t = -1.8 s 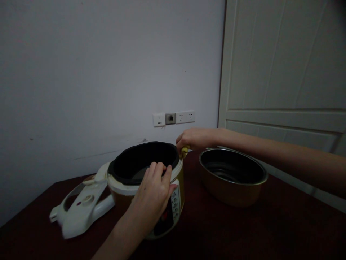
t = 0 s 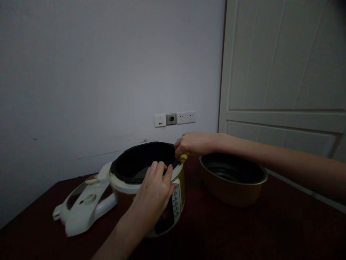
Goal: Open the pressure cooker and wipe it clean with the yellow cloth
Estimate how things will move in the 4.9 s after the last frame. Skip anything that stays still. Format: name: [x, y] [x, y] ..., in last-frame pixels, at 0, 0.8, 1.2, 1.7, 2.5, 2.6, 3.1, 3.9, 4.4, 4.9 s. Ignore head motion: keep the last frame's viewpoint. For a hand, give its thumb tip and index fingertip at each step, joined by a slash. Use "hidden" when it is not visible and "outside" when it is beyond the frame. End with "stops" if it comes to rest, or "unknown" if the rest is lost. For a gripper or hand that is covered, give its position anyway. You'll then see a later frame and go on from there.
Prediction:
yellow cleaning cloth: [183, 157] [196, 133] [185, 155] [197, 149] [199, 149] [195, 147] [195, 154] [192, 147] [185, 139] [198, 153]
right hand: [185, 155]/[180, 162] [194, 138]/[188, 137] [190, 161]/[180, 151] [199, 153]/[191, 142] [199, 154]/[193, 141] [197, 153]/[190, 139] [199, 156]/[189, 144] [196, 149]/[184, 145] [184, 139]/[178, 138] [196, 147]/[188, 144]

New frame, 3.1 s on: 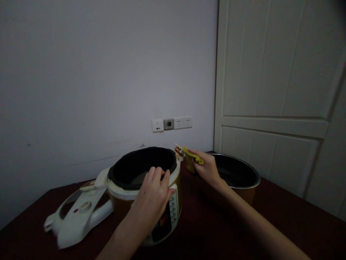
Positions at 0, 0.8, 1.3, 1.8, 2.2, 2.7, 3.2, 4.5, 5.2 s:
yellow cleaning cloth: [192, 159] [189, 152] [183, 145] [194, 158] [179, 143] [184, 149] [192, 165] [165, 204] [168, 202]
left hand: [170, 186]/[171, 172] [170, 186]/[171, 172] [170, 187]/[170, 172] [170, 186]/[170, 172] [169, 187]/[170, 172] [170, 188]/[170, 172] [170, 186]/[170, 171] [109, 168]/[116, 169] [116, 172]/[122, 174]
right hand: [196, 161]/[186, 149] [193, 154]/[182, 151] [181, 145]/[175, 143] [193, 152]/[185, 149] [177, 144]/[172, 143] [181, 148]/[178, 147] [189, 157]/[187, 154] [171, 219]/[156, 211] [169, 222]/[151, 212]

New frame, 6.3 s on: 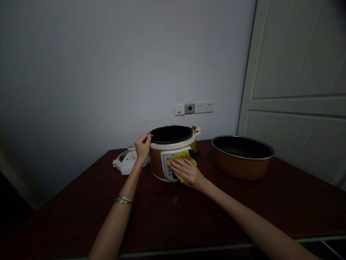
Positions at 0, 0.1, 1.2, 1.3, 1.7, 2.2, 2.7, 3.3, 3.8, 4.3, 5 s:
yellow cleaning cloth: [183, 163] [183, 170] [178, 167] [179, 173] [184, 186] [193, 149] [190, 157] [185, 161] [184, 180] [187, 192] [195, 156]
left hand: [150, 135]/[153, 137] [150, 135]/[153, 138] [149, 135]/[150, 142] [149, 135]/[149, 142] [149, 135]/[150, 141] [169, 153]/[173, 142] [181, 172]/[189, 164] [181, 171]/[187, 159] [178, 188]/[184, 177] [179, 196]/[185, 188] [192, 159]/[195, 153]
right hand: [180, 176]/[171, 168] [182, 184]/[172, 175] [175, 179]/[165, 174] [176, 186]/[167, 178] [182, 201]/[172, 193] [193, 159]/[187, 150] [193, 168]/[184, 160] [192, 165]/[183, 158] [194, 185]/[183, 176] [196, 196]/[185, 187] [203, 168]/[193, 155]

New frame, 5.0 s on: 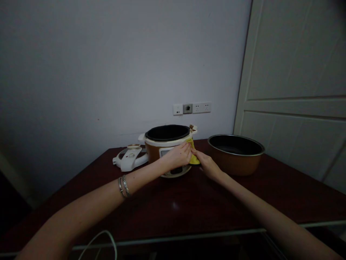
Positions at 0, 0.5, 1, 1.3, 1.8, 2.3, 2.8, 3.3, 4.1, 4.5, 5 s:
yellow cleaning cloth: [192, 152] [193, 175] [193, 169] [168, 148] [162, 157] [162, 170] [167, 186] [181, 197] [178, 170] [178, 179] [178, 184]
left hand: [189, 155]/[191, 150] [190, 179]/[191, 175] [185, 172]/[189, 164] [159, 155]/[167, 146] [153, 163]/[160, 157] [155, 178]/[162, 172] [161, 189]/[166, 184] [172, 196]/[178, 193] [170, 175]/[176, 171] [170, 181]/[176, 178] [171, 187]/[176, 185]
right hand: [199, 163]/[189, 151] [201, 183]/[189, 177] [201, 174]/[189, 165] [175, 154]/[166, 147] [165, 162]/[159, 157] [168, 177]/[161, 172] [172, 188]/[166, 185] [189, 196]/[178, 191] [185, 174]/[178, 170] [185, 180]/[177, 177] [186, 189]/[177, 184]

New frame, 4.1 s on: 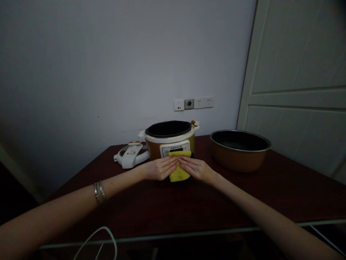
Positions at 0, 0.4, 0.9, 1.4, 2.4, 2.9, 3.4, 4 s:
yellow cleaning cloth: [180, 166] [179, 176] [180, 180] [176, 187] [186, 139] [168, 147] [175, 146] [185, 145]
left hand: [171, 171]/[177, 167] [171, 177]/[177, 174] [172, 183]/[177, 181] unknown
right hand: [186, 170]/[179, 166] [186, 177]/[179, 173] [188, 185]/[178, 180] [180, 207]/[173, 188] [185, 147]/[186, 141] [161, 154]/[158, 151] [168, 151]/[165, 148] [185, 150]/[178, 143]

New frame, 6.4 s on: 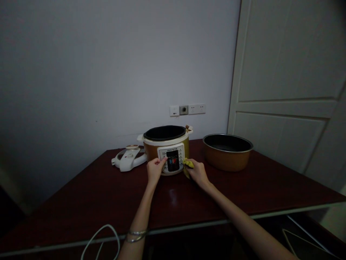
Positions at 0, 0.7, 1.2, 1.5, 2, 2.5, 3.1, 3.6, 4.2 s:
yellow cleaning cloth: [188, 166] [165, 144] [166, 147] [166, 159] [171, 173] [186, 172] [185, 173] stops
left hand: [166, 157]/[161, 167] [137, 161]/[141, 165] [138, 163]/[140, 166] [138, 163]/[141, 165] [140, 162]/[142, 165] [141, 161]/[143, 164] stops
right hand: [186, 165]/[184, 161] [156, 151]/[151, 148] [156, 158]/[154, 156] [158, 169]/[157, 166] [162, 182]/[160, 179] [186, 173]/[182, 170] [185, 167]/[188, 164] unknown

